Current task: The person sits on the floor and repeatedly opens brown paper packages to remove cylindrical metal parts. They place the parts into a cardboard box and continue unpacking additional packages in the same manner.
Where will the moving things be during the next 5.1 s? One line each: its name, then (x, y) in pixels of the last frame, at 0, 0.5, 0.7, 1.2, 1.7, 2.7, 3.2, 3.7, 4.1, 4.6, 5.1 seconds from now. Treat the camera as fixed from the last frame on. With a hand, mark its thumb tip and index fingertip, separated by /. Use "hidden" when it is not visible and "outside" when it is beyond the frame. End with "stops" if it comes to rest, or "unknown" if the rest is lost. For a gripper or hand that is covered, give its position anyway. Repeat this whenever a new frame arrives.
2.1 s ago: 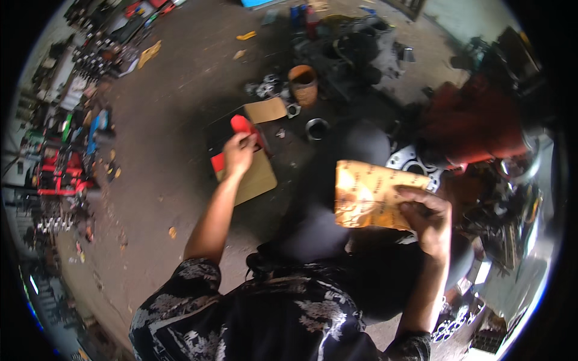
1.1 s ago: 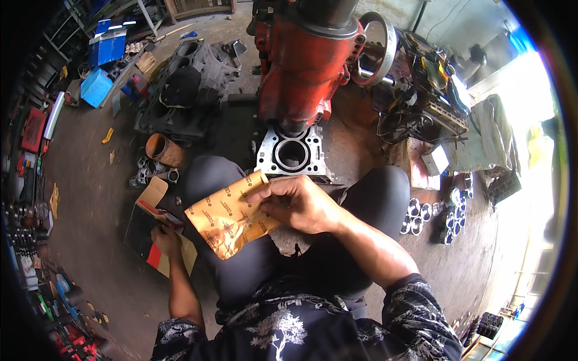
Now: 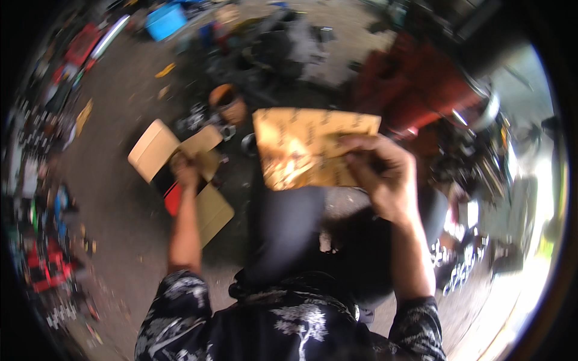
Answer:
cardboard box with red and black flaps: (185, 176) (186, 190) stops
brown printed wrapping paper: (309, 149) (197, 152) (182, 171) (186, 183) (200, 183) hidden hidden hidden hidden hidden hidden
brown printed wrapping paper: hidden (178, 163) (178, 163) (178, 163) (178, 163) (178, 159) (166, 160) (252, 170) (321, 175) (317, 161) (304, 154)
left hand: (197, 159)/(186, 154) (189, 177)/(181, 167) (180, 178)/(198, 163) (177, 180)/(179, 178) (188, 175)/(192, 176) (188, 164)/(168, 160) (133, 164)/(121, 157) (155, 161)/(175, 136) (191, 148)/(211, 137) (181, 144)/(197, 126) (186, 156)/(189, 137)
right hand: (348, 160)/(340, 145) (211, 165)/(209, 161) (197, 191)/(193, 176) (215, 177)/(213, 157) (223, 176)/(225, 156) (210, 178)/(219, 162) (204, 162)/(210, 149) (250, 169)/(251, 172) (293, 165)/(304, 162) (308, 129)/(319, 134) (317, 118)/(316, 123)

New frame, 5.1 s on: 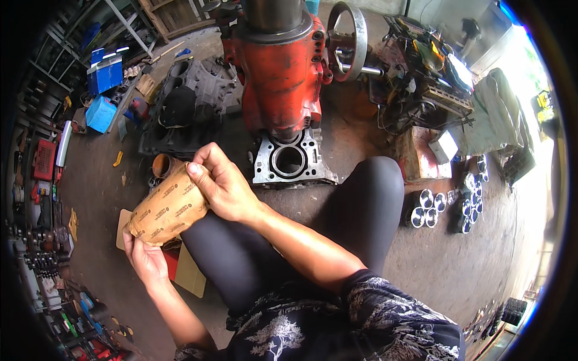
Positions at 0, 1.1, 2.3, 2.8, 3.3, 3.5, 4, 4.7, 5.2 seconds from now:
brown printed wrapping paper: (169, 208) (173, 212) (129, 201) (127, 210) (141, 210) (162, 235) (177, 271) (182, 260) (166, 197)
shiny metal cylinder sleeve: hidden hidden (192, 187) (192, 188) (193, 189) (186, 199) (184, 218) (186, 210) (202, 184)
left hand: (139, 233)/(135, 218) (190, 234)/(152, 191) (83, 204)/(90, 191) (78, 216)/(86, 205) (98, 221)/(84, 214) (134, 222)/(127, 199) (135, 216)/(128, 193) (150, 224)/(136, 200) (207, 231)/(187, 205)
right hand: (189, 167)/(195, 168) (177, 183)/(185, 164) (198, 189)/(185, 164) (187, 186)/(183, 172) (179, 198)/(186, 173) (175, 218)/(179, 178) (182, 247)/(166, 200) (177, 236)/(181, 191) (194, 189)/(194, 172)

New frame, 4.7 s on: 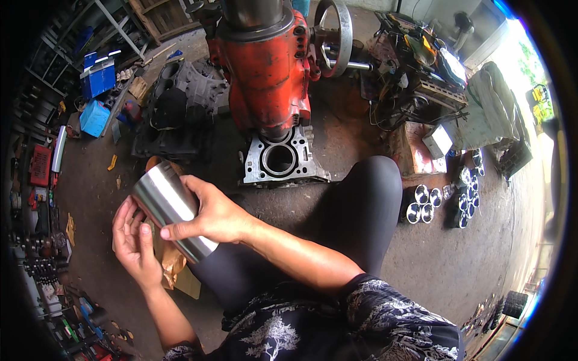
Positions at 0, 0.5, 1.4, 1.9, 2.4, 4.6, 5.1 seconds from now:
brown printed wrapping paper: (171, 260) (154, 198) (162, 203) (178, 215) (209, 205) (316, 166) (261, 214)
shiny metal cylinder sleeve: (175, 211) (190, 184) (189, 178) (170, 205) (167, 214) (196, 218) (187, 218)
left hand: (141, 225)/(127, 202) (197, 231)/(177, 206) (180, 240)/(176, 240) (211, 266)/(212, 266) (202, 268)/(146, 236) (205, 224)/(185, 213) (193, 221)/(187, 218)
right hand: (166, 237)/(171, 193) (181, 190)/(183, 173) (183, 180)/(185, 170) (162, 211)/(171, 188) (156, 235)/(173, 182) (374, 154)/(373, 156) (324, 204)/(320, 197)

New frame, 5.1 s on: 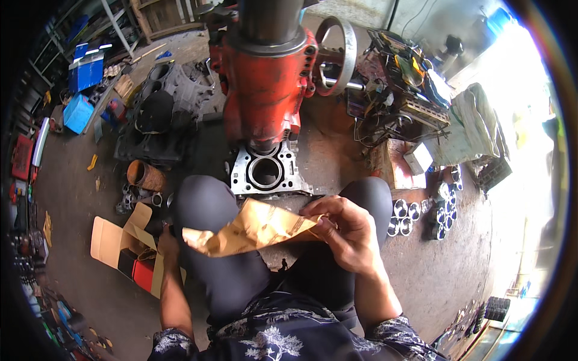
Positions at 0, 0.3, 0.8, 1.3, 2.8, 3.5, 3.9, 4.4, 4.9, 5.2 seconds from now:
brown printed wrapping paper: (253, 228) (254, 239) (211, 247) (181, 238) (197, 257) (200, 256) (191, 250) (196, 231) (201, 216) (198, 217)
left hand: (172, 229)/(166, 226) (174, 231)/(170, 231) (153, 253)/(165, 260) (133, 243)/(139, 228) (150, 251)/(150, 253) (157, 251)/(148, 241) (144, 233)/(132, 218) (158, 237)/(149, 220) (153, 224)/(155, 220) (147, 225)/(139, 224)
right hand: (315, 219)/(311, 213) (312, 214)/(311, 207) (250, 225)/(253, 219) (240, 241)/(227, 242) (240, 213)/(237, 211) (234, 214)/(220, 212) (238, 217)/(225, 216) (232, 202)/(234, 177) (241, 190)/(241, 176) (234, 200)/(227, 195)

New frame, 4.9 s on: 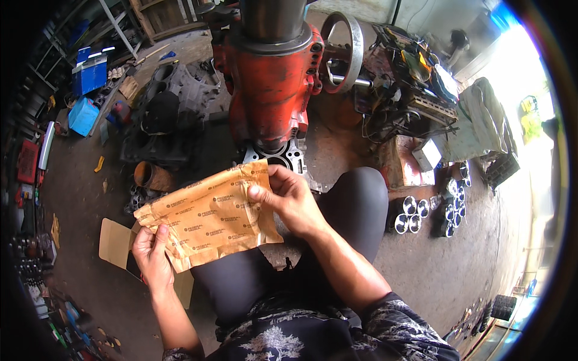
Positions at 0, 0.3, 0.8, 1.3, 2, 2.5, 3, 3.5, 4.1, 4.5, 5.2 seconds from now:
brown printed wrapping paper: (210, 217) (206, 218) (205, 221) (203, 213) (205, 222) (198, 216) (210, 218) (206, 215) (165, 178) (223, 233) (210, 220)
left hand: (162, 226)/(163, 221) (155, 227)/(147, 226) (150, 234)/(148, 231) (163, 221)/(166, 219) (169, 249)/(179, 243) (163, 240)/(160, 231) (180, 248)/(176, 240) (194, 241)/(190, 233) (150, 259)/(115, 206) (169, 233)/(172, 226) (218, 238)/(207, 223)
right hand: (250, 190)/(250, 176) (243, 200)/(235, 195) (251, 192)/(241, 196) (251, 196)/(254, 193) (245, 197)/(250, 210) (240, 212)/(236, 217) (265, 193)/(264, 196) (238, 247)/(212, 208) (190, 196)/(188, 185) (231, 188)/(215, 188) (230, 245)/(204, 205)

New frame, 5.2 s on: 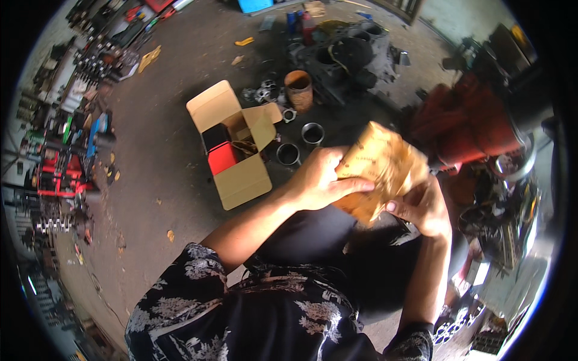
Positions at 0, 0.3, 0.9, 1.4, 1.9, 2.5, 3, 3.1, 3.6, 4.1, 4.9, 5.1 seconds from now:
brown printed wrapping paper: (379, 171) (372, 159) (316, 183) (231, 119) (235, 124) (235, 125) stops
left hand: (368, 189)/(365, 170) (361, 177)/(347, 158) (278, 165)/(295, 157) (227, 130)/(222, 126) (233, 136)/(228, 129) (238, 133)/(237, 124) (223, 145)/(203, 142) (222, 141)/(202, 142) (198, 138)/(200, 138) (213, 160)/(204, 166) (194, 144)/(193, 147) (194, 159)/(190, 164)
right hand: (382, 203)/(385, 157) (361, 198)/(373, 155) (368, 188)/(365, 162) (466, 227)/(476, 212) (466, 244)/(470, 237) (456, 239)/(465, 232) (456, 230)/(463, 226) (456, 232)/(463, 228) (458, 233)/(464, 230) (466, 239)/(470, 233) (470, 236)/(473, 231) (470, 233)/(473, 229)

